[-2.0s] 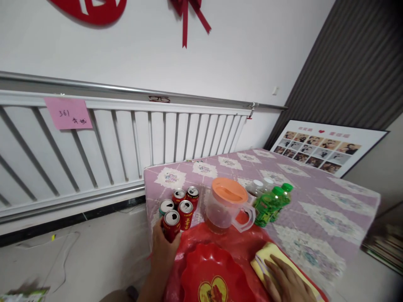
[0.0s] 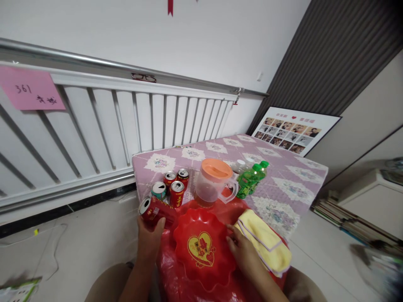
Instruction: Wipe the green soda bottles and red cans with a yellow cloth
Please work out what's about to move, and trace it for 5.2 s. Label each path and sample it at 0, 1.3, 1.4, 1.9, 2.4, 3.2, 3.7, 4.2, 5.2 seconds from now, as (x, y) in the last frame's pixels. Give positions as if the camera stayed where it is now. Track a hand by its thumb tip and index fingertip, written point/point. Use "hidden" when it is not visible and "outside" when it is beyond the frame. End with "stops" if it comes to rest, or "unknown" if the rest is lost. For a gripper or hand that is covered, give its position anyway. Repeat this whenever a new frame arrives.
red drink can: (150, 211) (197, 228) (197, 230) (197, 230) (197, 231) (196, 230) stops
clear pitcher with orange lid: (212, 181) (212, 181) (212, 181) (212, 181) (212, 181) (243, 196) (245, 211) (247, 229) (241, 222)
left hand: (161, 216)/(150, 210) (188, 244)/(186, 213) (188, 244)/(187, 214) (193, 244)/(189, 213) (193, 244)/(189, 214) (194, 244)/(190, 214) stops
right hand: (228, 235)/(223, 226) (198, 240)/(202, 212) (197, 242)/(201, 214) (244, 195)/(241, 192) (235, 181)/(229, 192) (276, 166)/(285, 187) unknown

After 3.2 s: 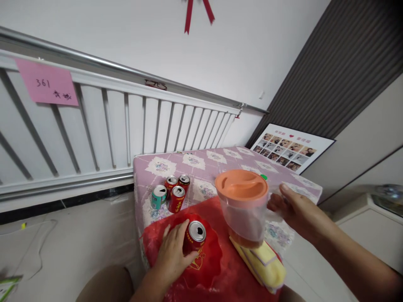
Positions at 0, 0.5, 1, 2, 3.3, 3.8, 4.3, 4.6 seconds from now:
clear pitcher with orange lid: (243, 206) (244, 221) (244, 240) (238, 233) stops

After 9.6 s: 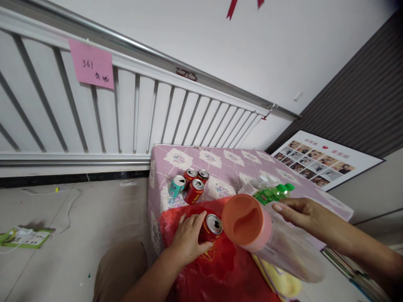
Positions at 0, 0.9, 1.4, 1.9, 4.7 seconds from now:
clear pitcher with orange lid: (269, 237) (269, 237) (269, 237) (269, 237) (251, 191)
left hand: (209, 245)/(206, 213) (209, 245)/(205, 213) (209, 245)/(205, 212) (209, 245)/(206, 213) (202, 234)/(199, 209)
right hand: (269, 210)/(284, 221) (269, 210)/(282, 221) (269, 210)/(282, 221) (269, 210)/(281, 221) (282, 184)/(287, 196)

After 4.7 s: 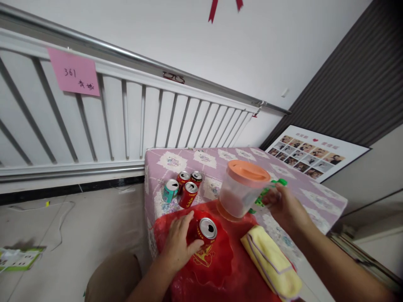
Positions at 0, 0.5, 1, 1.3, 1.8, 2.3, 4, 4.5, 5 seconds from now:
red drink can: (205, 234) (203, 236) (203, 236) (203, 236) (203, 236) (203, 236) hidden (211, 237) (229, 239)
clear pitcher with orange lid: (242, 190) (224, 186) stops
yellow cloth: (271, 262) (271, 262) (271, 262) (271, 262) (286, 269) (288, 269) (263, 248) (258, 246) (253, 244)
left hand: (196, 239)/(193, 212) (186, 225)/(185, 208) (181, 221)/(179, 208) (174, 226)/(172, 215) (173, 273)/(169, 258) (170, 296)/(165, 278) unknown
right hand: (271, 180)/(277, 192) (249, 183)/(249, 194) (262, 199)/(253, 198) (288, 234)/(283, 232) (263, 259)/(260, 236) (257, 254)/(255, 235) (252, 235)/(239, 219) unknown

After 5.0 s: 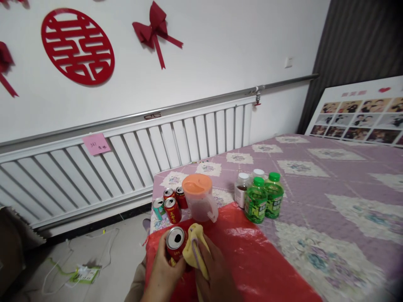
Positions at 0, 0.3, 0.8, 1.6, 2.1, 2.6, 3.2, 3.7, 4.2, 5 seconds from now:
red drink can: (176, 245) (177, 246) (178, 251) (179, 254) (180, 257) (179, 257) (179, 255) (178, 256) (177, 253) (178, 252)
yellow cloth: (198, 250) (200, 250) (203, 251) (199, 255) (206, 250) (208, 252) (204, 253) (202, 251) (204, 257) (204, 256)
left hand: (184, 252)/(174, 231) (182, 257)/(173, 231) (182, 264)/(174, 234) (183, 269)/(179, 237) (178, 275)/(179, 238) (182, 272)/(179, 237) (178, 271)/(178, 236) (183, 266)/(179, 236) (178, 266)/(178, 238) (177, 265)/(178, 236)
right hand: (200, 264)/(194, 237) (203, 265)/(197, 236) (205, 261)/(198, 235) (199, 266)/(196, 239) (213, 255)/(201, 233) (208, 256)/(195, 245) (202, 260)/(196, 261) (198, 261)/(194, 259) (195, 264)/(193, 262) (194, 264)/(192, 259)

